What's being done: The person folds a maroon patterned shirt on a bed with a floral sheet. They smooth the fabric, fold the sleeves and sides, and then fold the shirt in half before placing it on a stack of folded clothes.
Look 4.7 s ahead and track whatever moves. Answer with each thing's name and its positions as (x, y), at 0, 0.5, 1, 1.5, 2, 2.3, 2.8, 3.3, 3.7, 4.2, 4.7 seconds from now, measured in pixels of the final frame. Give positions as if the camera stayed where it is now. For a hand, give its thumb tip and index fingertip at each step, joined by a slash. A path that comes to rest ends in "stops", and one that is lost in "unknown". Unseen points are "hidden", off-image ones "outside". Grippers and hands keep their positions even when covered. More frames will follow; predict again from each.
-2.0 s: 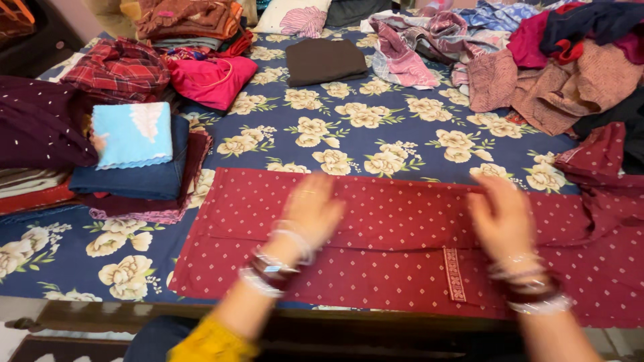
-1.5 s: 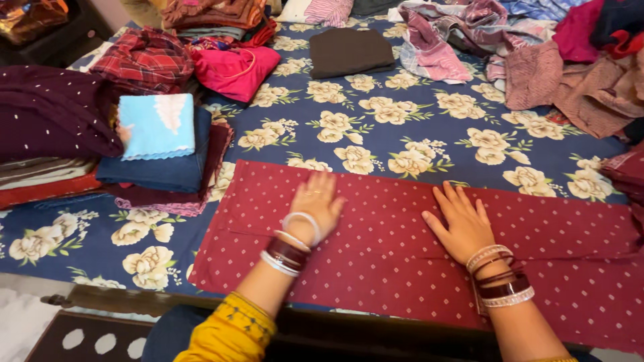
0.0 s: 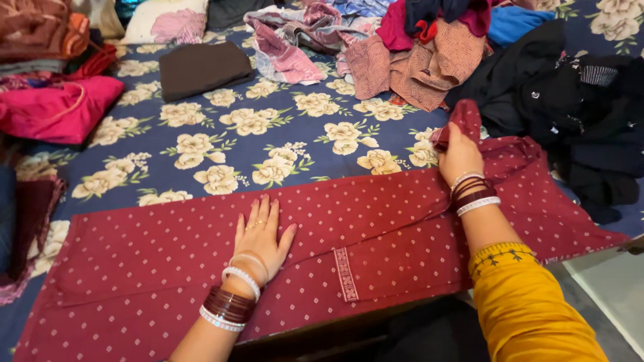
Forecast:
maroon patterned shirt: (332, 246) (332, 238) (341, 238) (357, 241) (372, 244) (373, 237) (369, 243) (371, 240) (369, 241) (367, 239) (379, 232)
left hand: (292, 227)/(272, 199) (291, 229)/(272, 200) (291, 228)/(273, 200) (365, 211)/(351, 182) (387, 212)/(375, 182) (385, 213)/(375, 184) (383, 213)/(372, 182) (380, 212)/(369, 181) stops
right hand: (443, 149)/(449, 129) outside/(632, 197) outside outside (546, 145)/(554, 150) (535, 142)/(549, 152) (554, 155)/(561, 162) (482, 181)/(496, 160) (568, 220)/(577, 208) (563, 310)/(530, 297) outside

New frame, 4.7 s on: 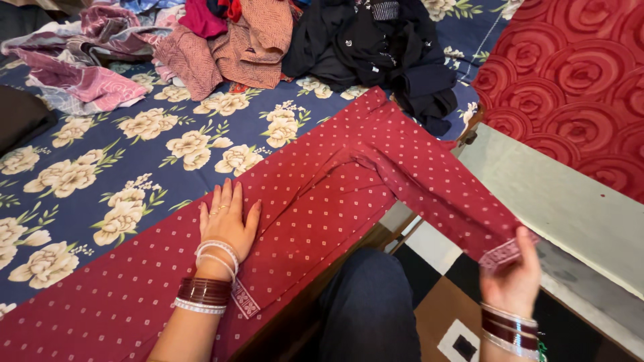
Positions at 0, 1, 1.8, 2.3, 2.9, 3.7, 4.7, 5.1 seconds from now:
maroon patterned shirt: (262, 231) (246, 250) (243, 248) (242, 238) (238, 249) (211, 266) (223, 264) (236, 251)
left hand: (258, 206)/(235, 183) (206, 195)/(232, 190) (232, 228)/(214, 216) (242, 238)/(207, 217) (276, 216)/(246, 192) (254, 219)/(224, 198) outside outside
right hand: (525, 229)/(522, 225) (251, 189)/(260, 162) (344, 139)/(345, 124) (340, 141)/(346, 118) (328, 153)/(330, 133) (265, 199)/(266, 169) (264, 198)/(268, 168) (218, 252)/(210, 224)

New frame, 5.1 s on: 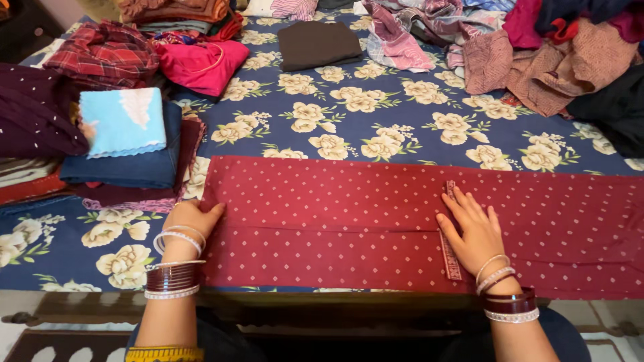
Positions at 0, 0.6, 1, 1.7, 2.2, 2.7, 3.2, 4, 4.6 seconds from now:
maroon patterned shirt: (433, 229) (462, 231) (504, 234) (514, 238) (511, 240) (523, 232) (411, 211) (403, 215) (401, 215)
left hand: (222, 205)/(201, 208) (290, 155)/(295, 144) (506, 181)/(500, 150) (382, 207)/(363, 180) (374, 188)/(375, 176) (377, 172)/(380, 160) (276, 150)/(280, 138) (274, 209)/(258, 182) (273, 212)/(258, 185)
right hand: (440, 220)/(446, 195) (497, 198)/(490, 174) (542, 203)/(516, 184) (563, 229)/(578, 210) (410, 231)/(415, 210) (365, 268)/(362, 230) (247, 233)/(241, 218) (319, 245)/(331, 212) (288, 235)/(295, 201)

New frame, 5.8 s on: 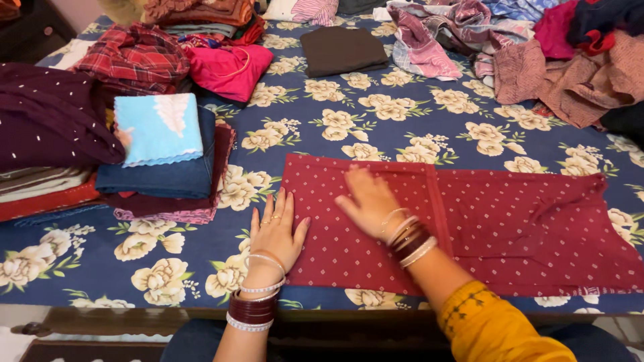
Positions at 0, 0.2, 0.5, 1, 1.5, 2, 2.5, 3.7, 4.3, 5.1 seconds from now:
maroon patterned shirt: (441, 226) (440, 227) (443, 230) (454, 234) (507, 235) (509, 238) (514, 242) (504, 238) (495, 234) (520, 237)
left hand: (306, 222)/(287, 193) (305, 222)/(286, 194) (292, 215)/(277, 191) (306, 199)/(301, 166) (459, 230)/(441, 181) (402, 240)/(382, 203) (433, 329)/(439, 310) (392, 234)/(373, 198) (382, 233)/(368, 201) (407, 212)/(400, 173)
right hand: (342, 200)/(352, 172) (389, 187)/(409, 162) (395, 251)/(417, 215) (371, 266)/(379, 225) (469, 216)/(428, 206) (445, 244)/(451, 209) (409, 222)/(399, 189) (431, 243)/(439, 215) (402, 198)/(410, 173) (479, 249)/(463, 223)

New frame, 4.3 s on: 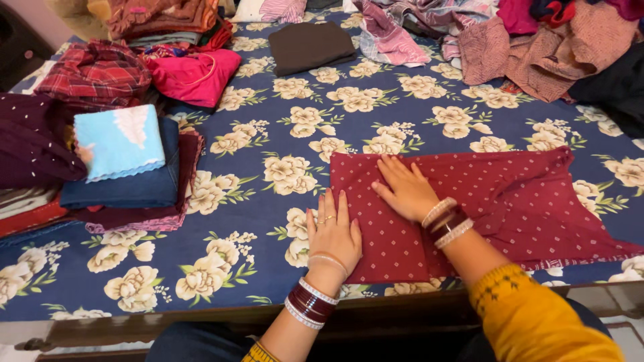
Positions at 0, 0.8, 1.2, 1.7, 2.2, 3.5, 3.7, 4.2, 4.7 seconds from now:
maroon patterned shirt: (463, 213) (482, 215) (515, 219) (508, 224) (503, 222) (499, 218) (500, 217) (506, 222) (499, 216)
left hand: (355, 223)/(340, 193) (376, 200)/(366, 162) (503, 203)/(481, 158) (449, 223)/(435, 190) (435, 222)/(424, 191) (455, 306)/(429, 213) (455, 303)/(429, 213) (455, 195)/(456, 172) (399, 163)/(400, 155)
right hand: (375, 187)/(382, 161) (442, 230)/(430, 205) (531, 207)/(499, 191) (517, 230)/(527, 200) (464, 219)/(484, 191) (430, 179)/(444, 152) (448, 189)/(477, 163) (460, 226)/(493, 198) (412, 226)/(425, 194)

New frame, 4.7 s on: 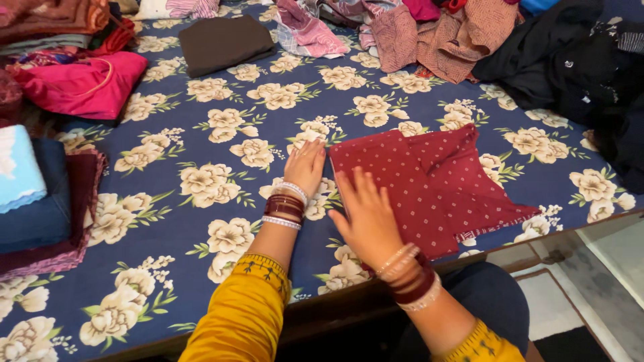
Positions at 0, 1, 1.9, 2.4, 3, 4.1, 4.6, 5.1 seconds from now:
maroon patterned shirt: (413, 191) (350, 199) (374, 197) (322, 241) (325, 235) (323, 225) (336, 212) (336, 150)
left hand: (321, 151)/(324, 143) (242, 153)/(270, 147) (313, 167)/(308, 165) (249, 252)/(228, 235) (300, 225)/(288, 199) (326, 275)/(331, 223) (319, 224)/(321, 203) (306, 167)/(298, 158)
right hand: (337, 214)/(345, 180) (355, 184)/(328, 157) (398, 174)/(374, 157) (309, 205)/(300, 185) (302, 231)/(304, 200) (363, 272)/(342, 237) (374, 207)/(372, 178) (354, 192)/(348, 167)

